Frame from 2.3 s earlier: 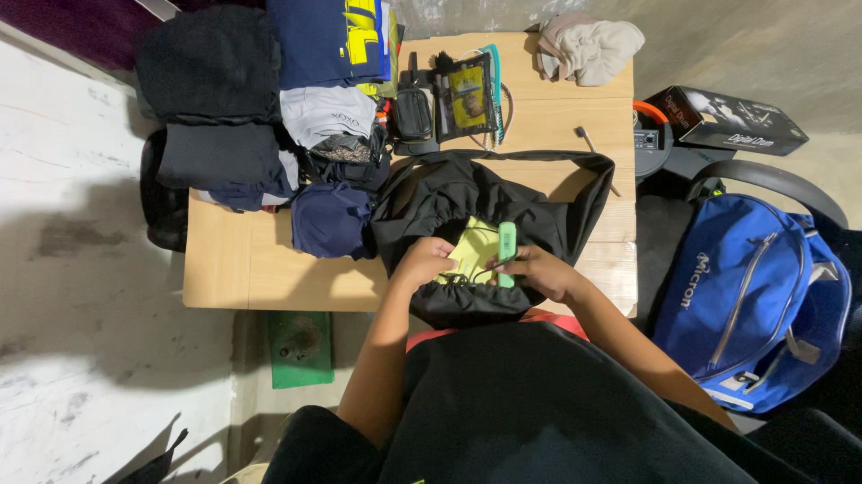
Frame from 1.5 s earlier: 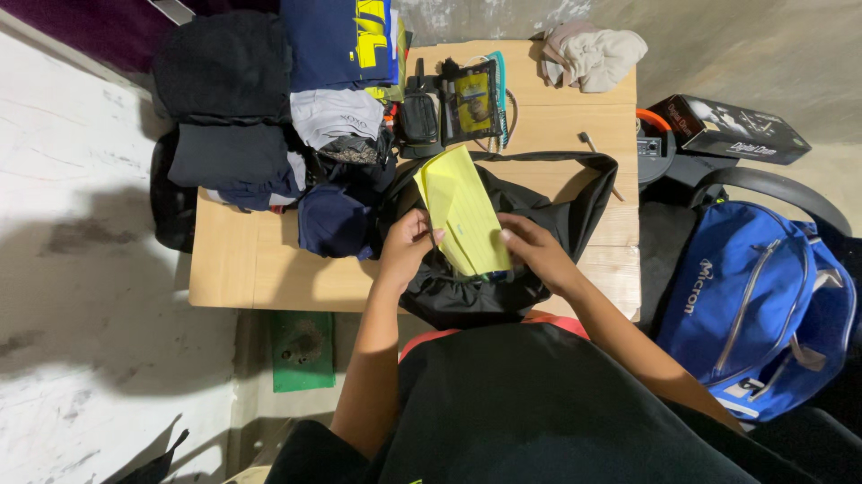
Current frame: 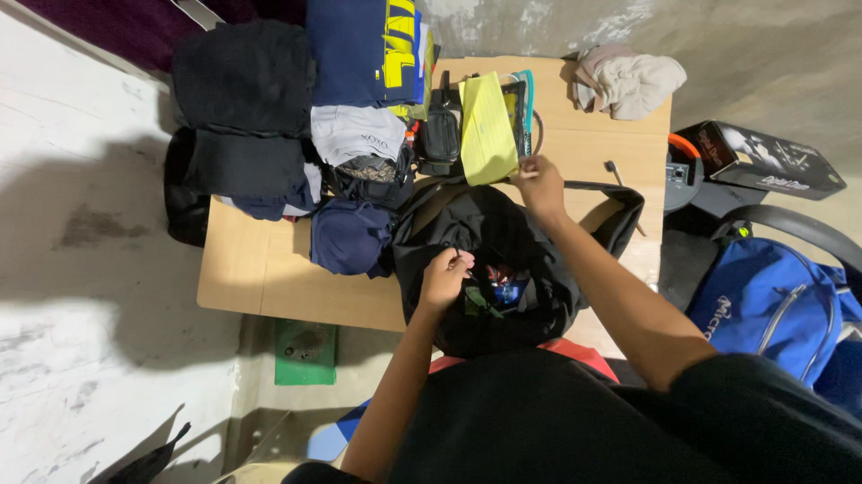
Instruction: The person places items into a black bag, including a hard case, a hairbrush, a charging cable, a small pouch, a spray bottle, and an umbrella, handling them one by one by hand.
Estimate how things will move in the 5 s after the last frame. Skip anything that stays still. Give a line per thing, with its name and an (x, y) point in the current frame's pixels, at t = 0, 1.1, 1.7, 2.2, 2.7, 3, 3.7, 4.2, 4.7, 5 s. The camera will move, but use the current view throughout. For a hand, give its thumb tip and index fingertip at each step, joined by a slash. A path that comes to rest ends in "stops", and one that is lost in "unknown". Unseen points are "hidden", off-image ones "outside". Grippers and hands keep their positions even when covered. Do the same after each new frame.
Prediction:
black drawstring shoulder bag: (485, 266) (491, 277) (500, 269) (498, 273) (508, 261) (500, 254) (499, 258) (497, 277) (494, 270) (496, 282)
blue spray bottle: (506, 290) (501, 295) (535, 311) (554, 226) (573, 151) (563, 140) (555, 160) stops
folded black umbrella: hidden hidden hidden hidden hidden hidden hidden (481, 259) (481, 259) (495, 280)
left hand: (462, 260)/(470, 259) (411, 291)/(402, 296) (510, 290)/(505, 269) (509, 284)/(508, 277) (504, 257)/(505, 249) (496, 253)/(497, 246) (473, 268)/(466, 243) (453, 262)/(455, 233) (455, 269)/(455, 241) (481, 294)/(477, 247)
right hand: (511, 177)/(518, 168) (507, 309)/(510, 286) (535, 303)/(528, 300) (567, 218)/(569, 206) (570, 153)/(580, 135) (558, 145)/(563, 129) (498, 283)/(490, 271) (535, 268)/(539, 242) (514, 267)/(517, 246) (516, 293)/(511, 266)

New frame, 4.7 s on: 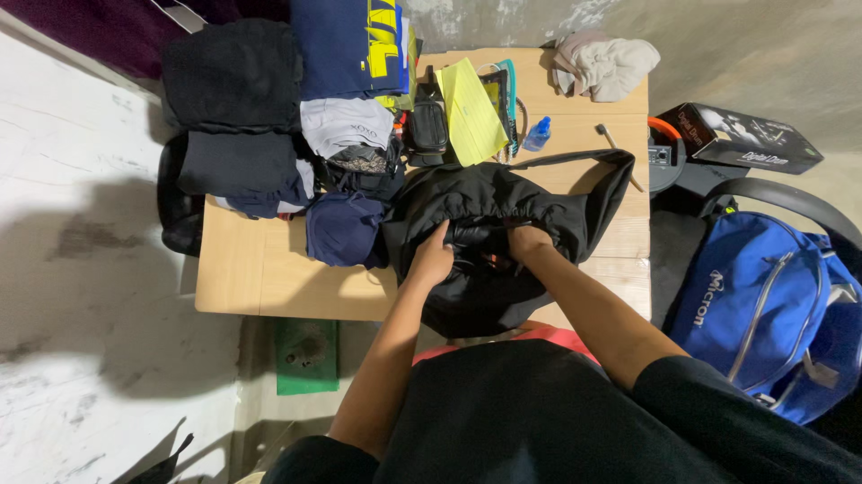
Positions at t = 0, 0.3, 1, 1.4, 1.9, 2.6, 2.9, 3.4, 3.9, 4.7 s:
black drawstring shoulder bag: (485, 245) (486, 251) (490, 260) stops
folded black umbrella: (474, 235) (486, 251) (505, 280) (519, 250) (513, 205) (483, 232) (481, 239) (474, 238) (466, 238) (462, 232)
left hand: (447, 246)/(445, 220) (473, 268)/(467, 223) (474, 299)/(476, 256) (514, 286)/(507, 250) (509, 219)/(480, 187) (483, 218)/(481, 196) (477, 219)/(474, 195) (471, 226)/(474, 197) (456, 214)/(466, 191) (469, 207)/(462, 196)
right hand: (505, 246)/(506, 226) (508, 267)/(501, 241) (527, 287)/(509, 258) (524, 288)/(504, 277) (523, 275)/(528, 255) (508, 300)/(506, 283) (519, 245)/(518, 244) (522, 238)/(520, 241) (545, 214)/(543, 225) (505, 239)/(506, 241)

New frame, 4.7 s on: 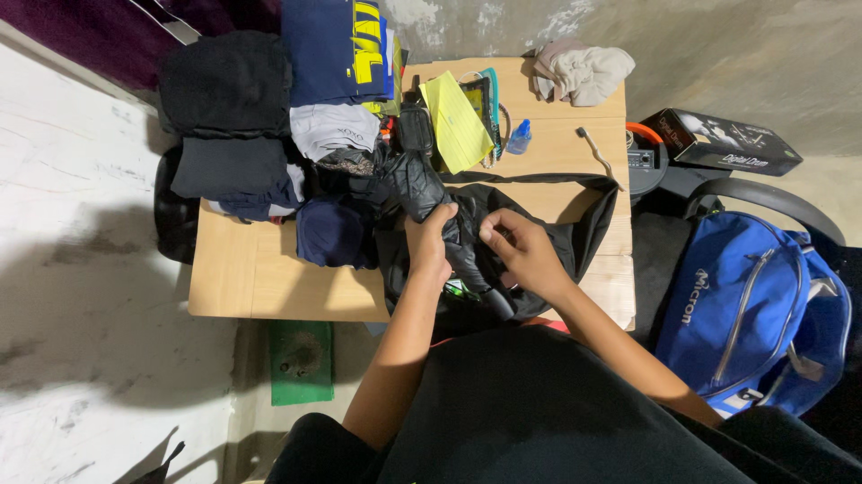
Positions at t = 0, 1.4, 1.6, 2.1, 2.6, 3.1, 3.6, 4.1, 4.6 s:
folded black umbrella: (444, 229) (457, 189) (506, 177) (576, 79) (539, 98) (531, 115) stops
left hand: (451, 204)/(444, 195) (452, 185)/(451, 179) (469, 174)/(468, 166) (479, 183)/(483, 179) (462, 192)/(469, 192) (462, 247)/(476, 255) (447, 262)/(442, 250) (449, 255)/(445, 248) (458, 281)/(452, 261)
right hand: (486, 235)/(486, 237) (494, 264)/(501, 231) (526, 231)/(532, 210) (586, 131)/(600, 113) (558, 146)/(569, 117) (538, 199)/(534, 188) (504, 322)/(490, 304) (497, 314)/(488, 266) (498, 287)/(495, 279)

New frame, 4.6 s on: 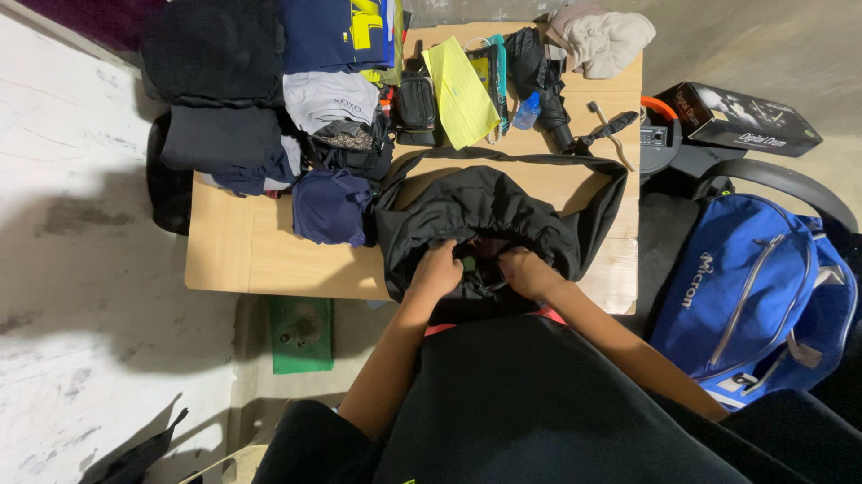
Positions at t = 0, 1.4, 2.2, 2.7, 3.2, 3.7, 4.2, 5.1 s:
black drawstring shoulder bag: (478, 242) (472, 244) (469, 245) (469, 252) (458, 253) stops
small round pink jar: (507, 262) (507, 262) (481, 271) (462, 277) (470, 245) (474, 244) (530, 158) (523, 166)
left hand: (458, 260)/(452, 239) (429, 271)/(423, 230) (456, 294)/(465, 293) (431, 291)/(430, 293) (459, 254)/(463, 227) (460, 260)/(464, 231) (438, 242)/(449, 236) (428, 249)/(432, 232)
right hand: (498, 266)/(495, 258) (504, 297)/(501, 240) (479, 280)/(490, 268) (470, 282)/(464, 261) (487, 244)/(477, 230) (465, 267)/(466, 221) (513, 179)/(532, 146) (513, 173)/(535, 154)

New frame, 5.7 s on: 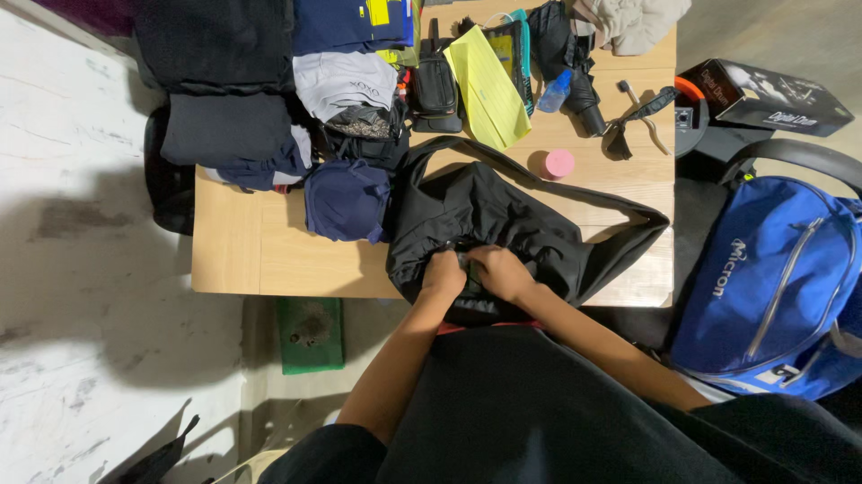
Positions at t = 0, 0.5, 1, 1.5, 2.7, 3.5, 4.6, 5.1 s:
mint green folding comb: (479, 275) (481, 284) (517, 204) (523, 162) stops
small lime green container: (461, 271) (461, 267) (450, 239) (465, 207) (557, 166) (624, 126) (596, 112) (577, 167)
left hand: (458, 267)/(454, 262) (466, 274)/(455, 260) (448, 246)/(455, 226) (461, 221)/(458, 193) (482, 184)/(495, 161) (601, 145)/(605, 74) (537, 151)/(547, 107) (489, 211)/(497, 197)
right hand: (478, 268)/(466, 256) (486, 291)/(480, 277) (529, 224)/(529, 221) (529, 195)/(537, 172) (567, 188)/(528, 165) (629, 167)/(599, 117) (607, 132)/(597, 127) (579, 173)/(583, 175)

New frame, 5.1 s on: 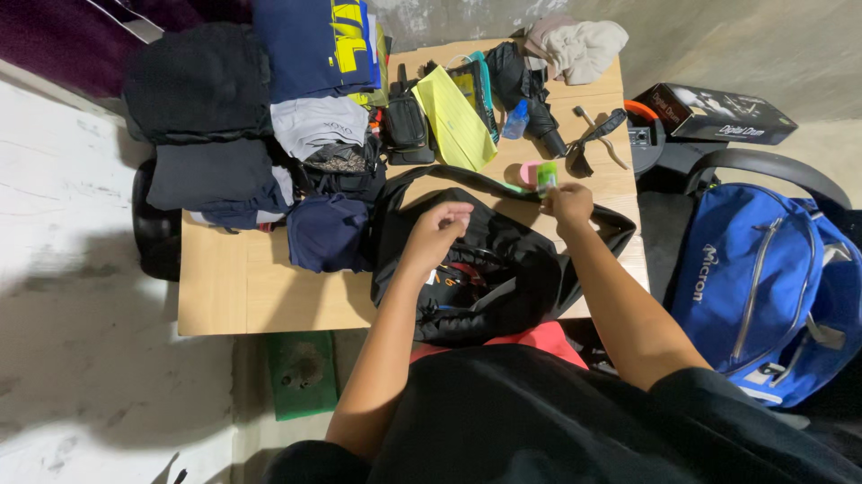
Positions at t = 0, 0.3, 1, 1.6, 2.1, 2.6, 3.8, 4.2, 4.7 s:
small lime green container: (547, 179) (536, 152) (531, 161) (531, 161) (517, 133) (491, 150) (495, 158) stops
small white packet: (431, 276) (431, 276) (431, 276) (431, 276) (431, 276) (431, 276) hidden (433, 248) (475, 209)
left hand: (465, 223)/(472, 210) (454, 233)/(460, 223) (439, 277)/(445, 269) (441, 268)/(436, 251) (435, 262)/(434, 249) (419, 250)/(428, 238) (425, 269)/(427, 260) (434, 248)/(432, 243) (473, 227)/(472, 219)
right hand: (549, 185)/(554, 187) (538, 159)/(544, 160) (481, 260)/(472, 253) (511, 184)/(509, 179) (514, 150)/(516, 125) (487, 161)/(490, 135) (468, 304)/(464, 289) (486, 250)/(477, 243) (487, 205)/(486, 208)

